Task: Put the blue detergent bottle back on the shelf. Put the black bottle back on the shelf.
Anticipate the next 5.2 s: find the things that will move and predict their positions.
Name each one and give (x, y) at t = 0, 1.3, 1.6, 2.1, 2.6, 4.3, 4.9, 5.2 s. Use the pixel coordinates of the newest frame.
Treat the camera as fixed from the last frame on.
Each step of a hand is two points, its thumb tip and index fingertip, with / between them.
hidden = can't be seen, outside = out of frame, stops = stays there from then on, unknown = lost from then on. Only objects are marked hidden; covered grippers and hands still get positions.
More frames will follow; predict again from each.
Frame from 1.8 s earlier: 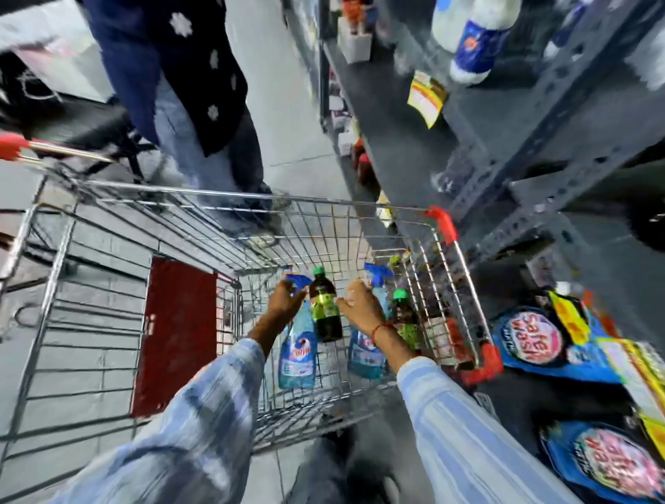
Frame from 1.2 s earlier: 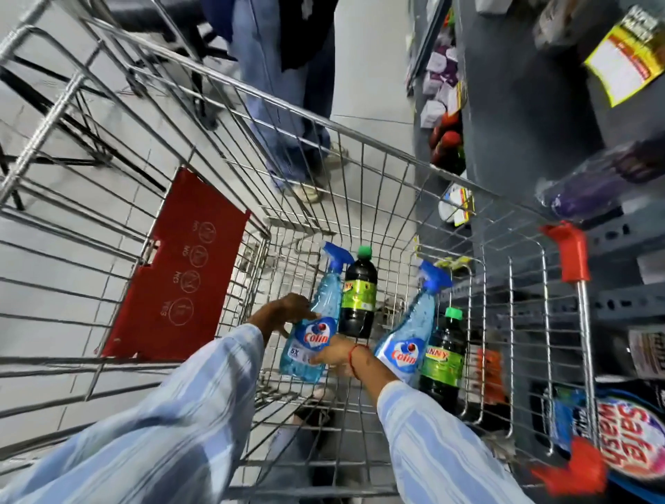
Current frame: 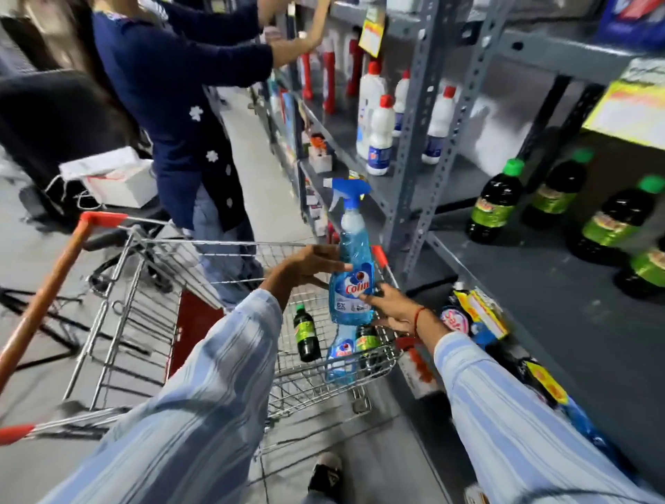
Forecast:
blue Colin spray bottle: (352, 268) outside outside outside outside stops
blue Colin spray bottle: (342, 355) (342, 355) (342, 355) (342, 355) (342, 355) (342, 333) (378, 260) (454, 264)
left hand: (350, 271)/(354, 260) outside outside outside outside (335, 329)/(336, 329) (376, 252)/(379, 247) (449, 255)/(457, 250)
right hand: (358, 297)/(359, 290) outside outside outside outside (349, 352)/(349, 351) (385, 298)/(387, 293) (450, 306)/(449, 297)

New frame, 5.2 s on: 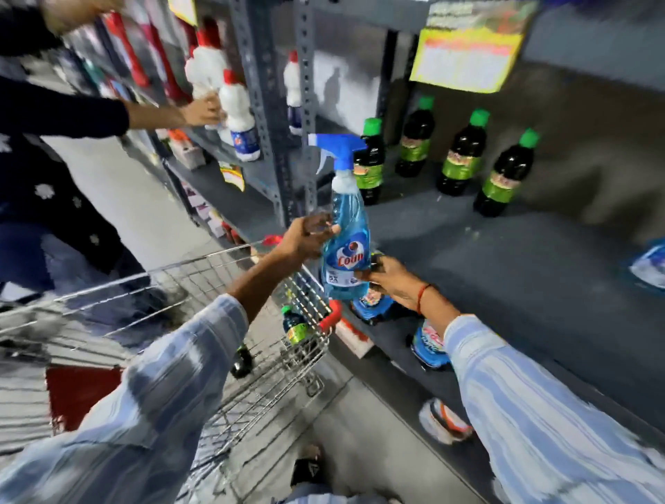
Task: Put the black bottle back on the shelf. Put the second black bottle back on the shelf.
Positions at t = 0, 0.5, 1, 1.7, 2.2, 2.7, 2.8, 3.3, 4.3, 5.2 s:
blue Colin spray bottle: (346, 239) (575, 263) outside stops
black bottle with green cap: (241, 360) (241, 360) (241, 360) (241, 360) (241, 360) (241, 360) (241, 360) (240, 351) (291, 249) (477, 223)
left hand: (340, 231)/(345, 224) (567, 253)/(570, 244) outside outside/(652, 267) (324, 259)/(323, 251) (209, 327)/(204, 338) (212, 339)/(204, 346) (226, 355)/(227, 349) (281, 272)/(281, 255) (478, 243)/(467, 221)
right hand: (357, 278)/(353, 270) (555, 307)/(556, 296) outside (661, 344)/outside (358, 271)/(368, 256) (233, 330)/(236, 321) (233, 341)/(236, 337) (238, 373)/(244, 358) (299, 298)/(295, 276) (467, 257)/(492, 235)

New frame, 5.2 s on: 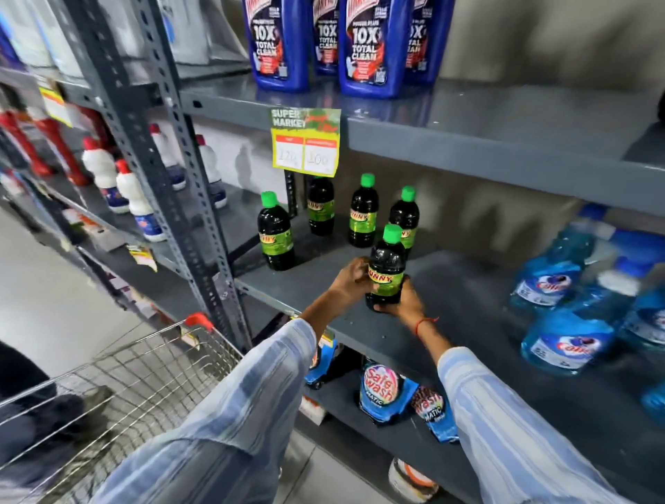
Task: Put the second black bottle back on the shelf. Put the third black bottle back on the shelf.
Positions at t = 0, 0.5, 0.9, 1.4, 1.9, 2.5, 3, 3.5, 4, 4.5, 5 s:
black bottle with green cap: (236, 412) (236, 412) (236, 412) (237, 418) (247, 424) (211, 387) (218, 306) (285, 268) (329, 246) (333, 244) (324, 253)
left hand: (379, 294)/(370, 273) (365, 291)/(357, 260) (247, 318)/(242, 298) (200, 408)/(195, 411) (219, 418)/(224, 413) (186, 386)/(185, 382) (187, 321)/(193, 306) (261, 281)/(272, 265) (306, 268)/(316, 243) (316, 269)/(322, 248) (305, 289)/(310, 270)
right hand: (375, 308)/(394, 282) (369, 298)/(409, 280) (270, 337)/(298, 309) (213, 407)/(221, 399) (233, 438)/(244, 426) (199, 413)/(202, 393) (210, 338)/(225, 308) (278, 299)/(298, 273) (314, 268)/(336, 250) (319, 271)/(348, 249) (316, 285)/(333, 272)

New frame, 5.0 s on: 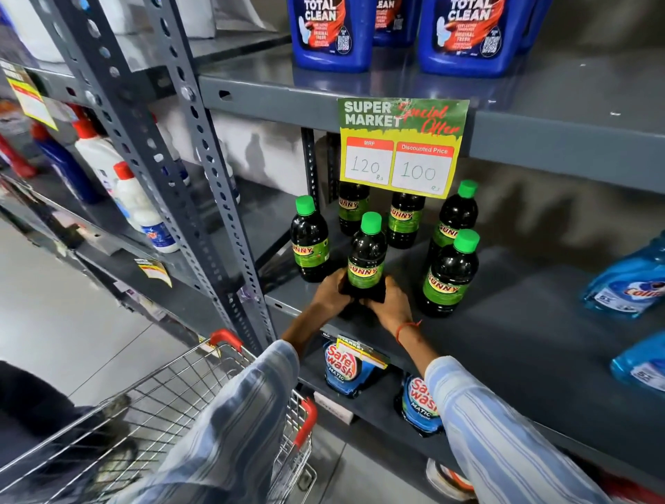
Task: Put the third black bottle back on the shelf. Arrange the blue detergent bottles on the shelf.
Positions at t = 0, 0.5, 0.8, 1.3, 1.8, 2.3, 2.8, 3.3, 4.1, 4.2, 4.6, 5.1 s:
black bottle with green cap: (450, 275) (450, 275) (450, 275) (448, 278) (434, 287) stops
left hand: (348, 303)/(349, 280) (355, 303)/(349, 277) (368, 304)/(359, 303) (431, 322)/(416, 290) (412, 328)/(405, 293) (424, 331)/(413, 321) (645, 400)/(632, 370) (632, 391)/(615, 357) (619, 401)/(601, 364) (625, 410)/(602, 367) outside outside
right hand: (362, 300)/(378, 282) (361, 305)/(375, 283) (408, 297)/(420, 283) (428, 317)/(454, 298) (419, 328)/(441, 306) (455, 346)/(464, 321) outside outside (654, 411)/outside (656, 414)/outside outside outside

